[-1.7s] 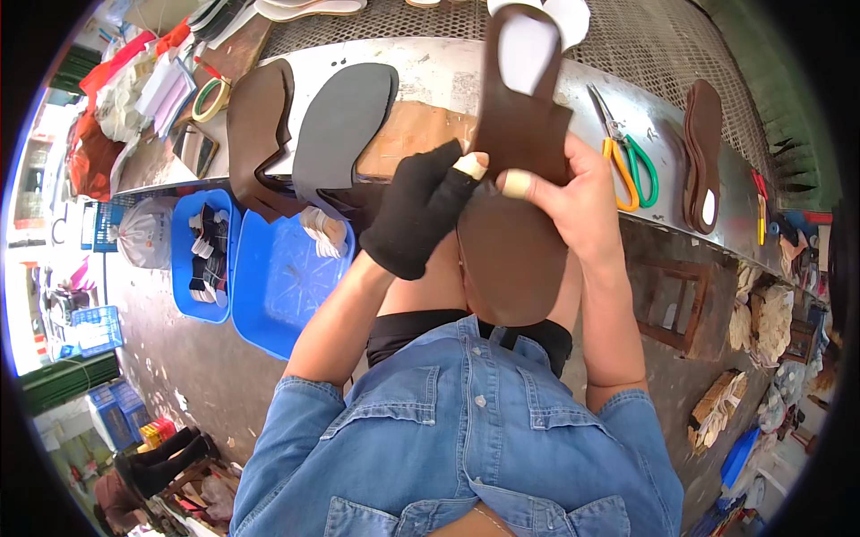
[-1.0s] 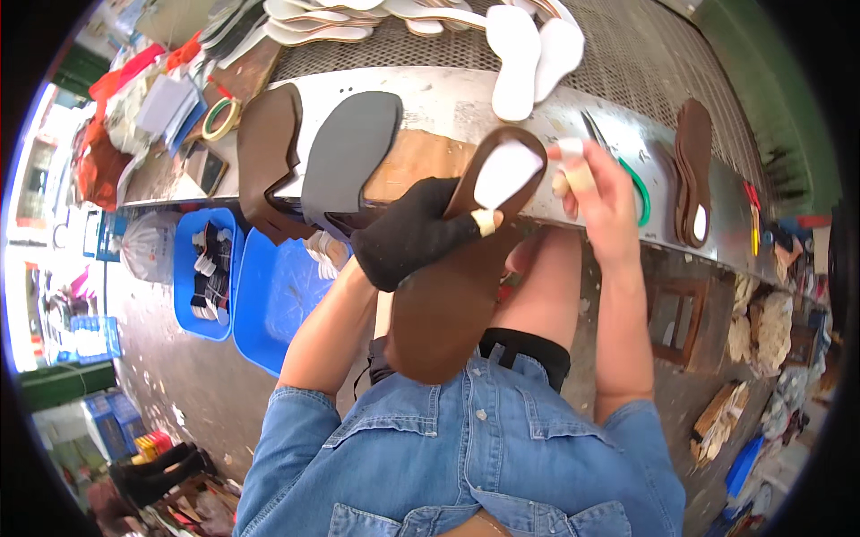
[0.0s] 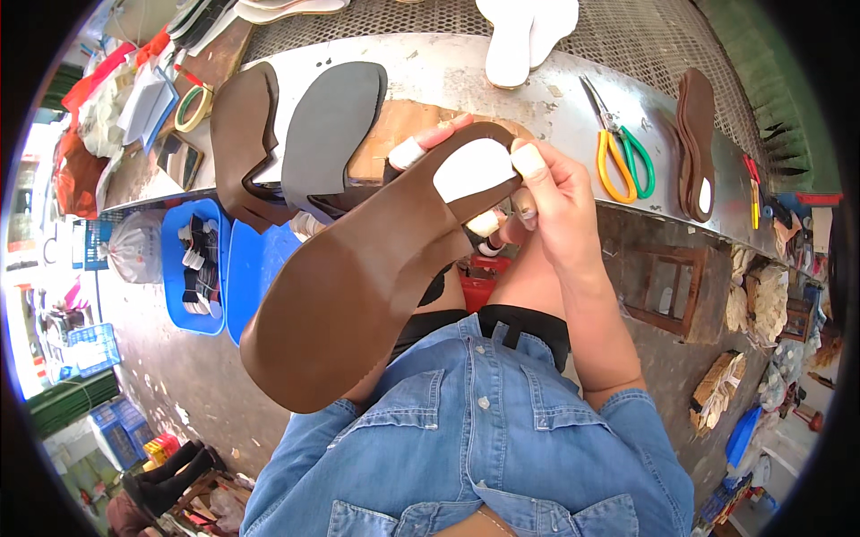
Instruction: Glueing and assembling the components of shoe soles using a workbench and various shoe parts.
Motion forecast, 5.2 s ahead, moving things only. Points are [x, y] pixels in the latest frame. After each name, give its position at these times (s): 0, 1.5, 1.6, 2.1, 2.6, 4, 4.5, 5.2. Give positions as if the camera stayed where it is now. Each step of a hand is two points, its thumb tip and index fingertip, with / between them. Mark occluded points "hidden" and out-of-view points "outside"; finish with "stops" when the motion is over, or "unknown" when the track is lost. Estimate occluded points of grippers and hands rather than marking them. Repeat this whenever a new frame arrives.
brown leather-covered insole with white heel patch: [383, 255] [477, 207] [478, 202] [499, 160] [506, 176] [491, 189] [583, 157] [551, 165]
left hand: [507, 227]/[504, 146] [504, 264]/[535, 234] [504, 273]/[540, 244] [463, 279]/[541, 256] [442, 269]/[540, 288] [457, 89]/[433, 115] [540, 189]/[514, 157] [538, 136]/[534, 137]
right hand: [521, 154]/[503, 167] [507, 158]/[490, 166] [532, 139]/[508, 148] [563, 167]/[554, 133] [563, 159]/[568, 122] [538, 161]/[560, 122] [605, 122]/[586, 104] [567, 134]/[540, 121]

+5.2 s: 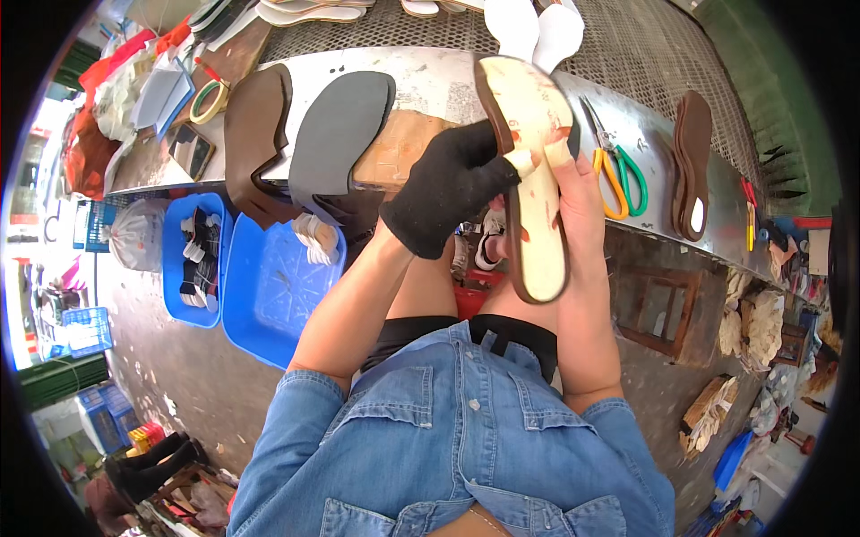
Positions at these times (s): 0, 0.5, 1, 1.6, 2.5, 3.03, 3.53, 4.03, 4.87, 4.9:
brown leather-covered insole with white heel patch: [535, 175] [499, 115] [517, 72] [517, 131] [527, 124] [531, 136] [512, 128] [553, 143] [517, 154] [515, 155]
left hand: [521, 146]/[520, 148] [497, 122]/[499, 96] [493, 111]/[492, 92] [480, 89]/[515, 104] [519, 168]/[487, 95] [513, 150]/[481, 141] [479, 116]/[475, 116] [502, 119]/[513, 110] [469, 104]/[487, 97] [466, 101]/[486, 94]
right hand: [551, 145]/[526, 133] [532, 164]/[523, 137] [533, 144]/[545, 135] [519, 158]/[509, 148] [581, 160]/[595, 140] [550, 145]/[537, 153] [503, 177]/[511, 182] [584, 135]/[545, 137] [528, 158]/[531, 161] [519, 165]/[529, 162]

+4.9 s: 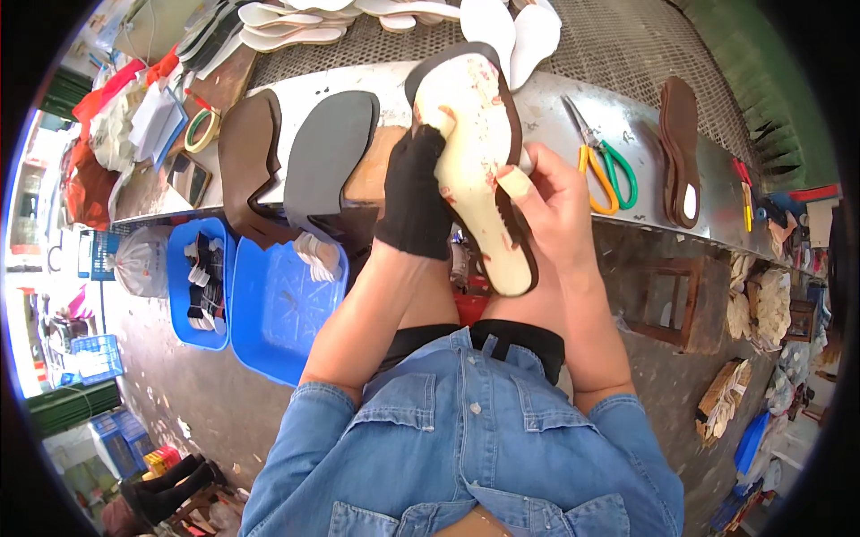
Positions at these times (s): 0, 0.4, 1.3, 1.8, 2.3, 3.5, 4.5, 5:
brown leather-covered insole with white heel patch: [473, 166] [458, 169] [667, 126] [681, 135] [682, 144] stops
gray-backed brown leather piece: [329, 154] [329, 154] [329, 154] [329, 154] [335, 146] [392, 135] [459, 166] [246, 223]
gray-backed brown leather piece: hidden hidden hidden hidden hidden hidden [471, 195] [669, 240]
left hand: [438, 115]/[459, 105] [414, 102]/[441, 96] [454, 162]/[463, 142] [394, 162]/[387, 146] [323, 130]/[293, 121] [335, 161]/[337, 135] [460, 184]/[445, 172] [204, 192]/[210, 175]
right hand: [495, 172]/[506, 167] [491, 225]/[511, 215] [650, 188]/[677, 170] [647, 181]/[659, 165] [511, 204]/[512, 189] [431, 93]/[442, 50] [481, 185]/[480, 156] [721, 202]/[706, 182]

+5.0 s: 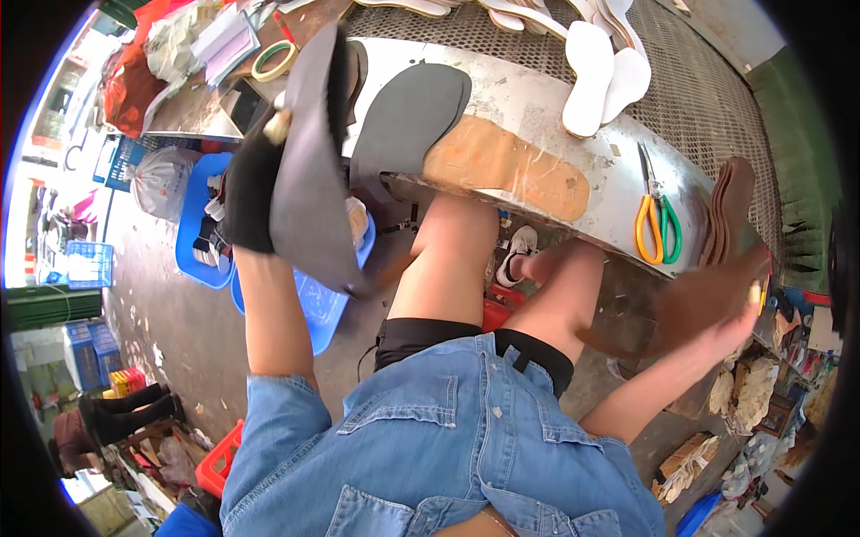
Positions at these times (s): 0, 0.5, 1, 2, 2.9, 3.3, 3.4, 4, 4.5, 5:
gray-backed brown leather piece: [312, 168] [408, 119] stops
gray-backed brown leather piece: [699, 306] [549, 133] [525, 201] [526, 156] [520, 115] [494, 124] [508, 125] [579, 144] [586, 152] [548, 139]
white insole board with printed cream underside: [589, 77] [589, 77] [597, 77] [569, 192] [580, 139] [551, 144] [566, 155] [612, 184] [608, 190] [583, 181]
left hand: [288, 120]/[296, 105] [514, 136]/[539, 145] [491, 179]/[502, 182] [520, 147]/[524, 107] [542, 177]/[565, 159] [536, 156]/[542, 137] [544, 170]/[547, 153] [560, 208]/[549, 186] [573, 210]/[562, 199] [525, 115]/[571, 144]
right hand: [751, 287]/[744, 266] [553, 181]/[560, 175] [592, 90]/[620, 81] [585, 232]/[575, 199] [601, 219]/[587, 213] [577, 219]/[574, 207] [596, 206]/[597, 178] [628, 203]/[619, 171] [628, 201]/[620, 166] [605, 208]/[596, 178]

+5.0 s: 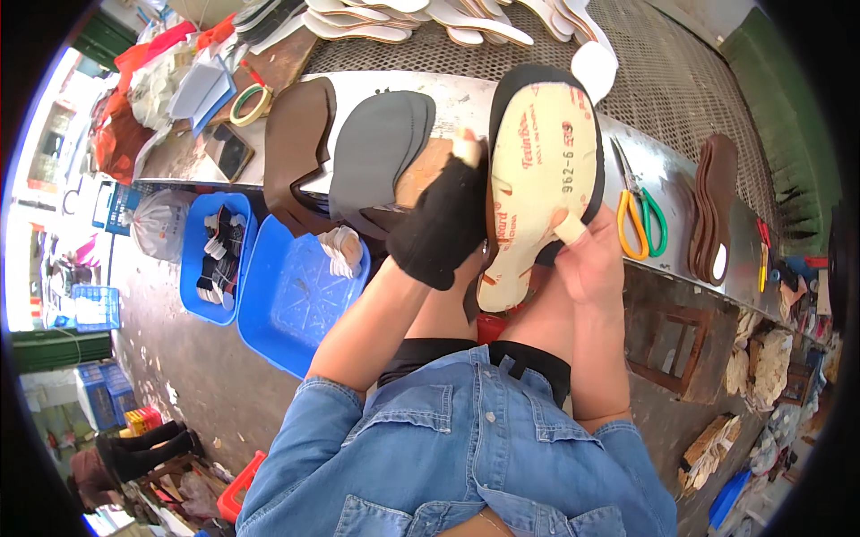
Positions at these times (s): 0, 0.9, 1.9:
gray-backed brown leather piece: [494, 154] [561, 166] [499, 172]
left hand: [464, 136]/[522, 153] [468, 148]/[445, 106] [530, 196]/[526, 169]
right hand: [562, 214]/[551, 184] [552, 241]/[544, 211] [577, 185]/[586, 201]

